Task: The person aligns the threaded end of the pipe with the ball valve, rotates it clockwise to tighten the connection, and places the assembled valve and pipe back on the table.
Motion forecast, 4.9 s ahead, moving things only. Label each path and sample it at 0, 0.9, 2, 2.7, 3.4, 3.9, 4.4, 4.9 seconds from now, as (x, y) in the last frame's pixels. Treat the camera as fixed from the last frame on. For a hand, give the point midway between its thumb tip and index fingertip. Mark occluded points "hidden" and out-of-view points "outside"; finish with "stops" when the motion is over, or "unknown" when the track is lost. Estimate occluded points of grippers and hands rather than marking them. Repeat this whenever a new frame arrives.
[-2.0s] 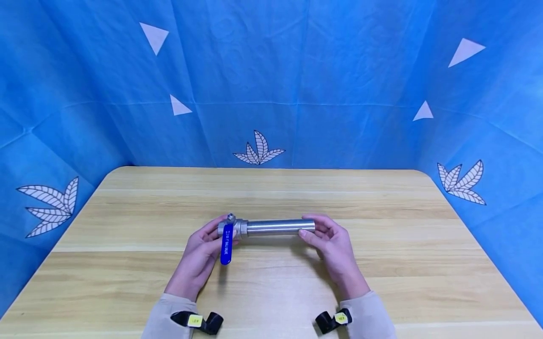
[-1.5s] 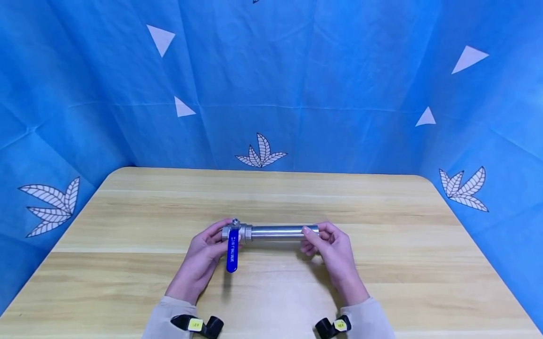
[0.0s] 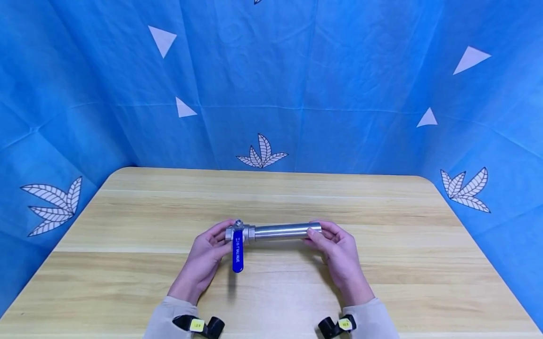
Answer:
left hand: (233, 233) (237, 235) (233, 233) (245, 236) (246, 234) stops

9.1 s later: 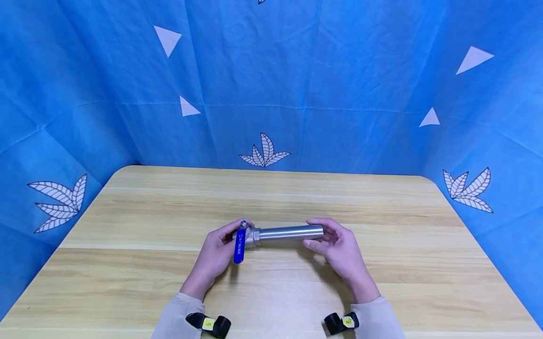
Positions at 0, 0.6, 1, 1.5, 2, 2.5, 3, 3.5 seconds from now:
threaded steel pipe: (291, 232) (291, 232) (292, 233) (293, 234) (293, 233) (292, 244) (287, 232) (285, 229)
left hand: (246, 228) (247, 230) (248, 237) (246, 238) (246, 237) (249, 240) (243, 233) (238, 230)

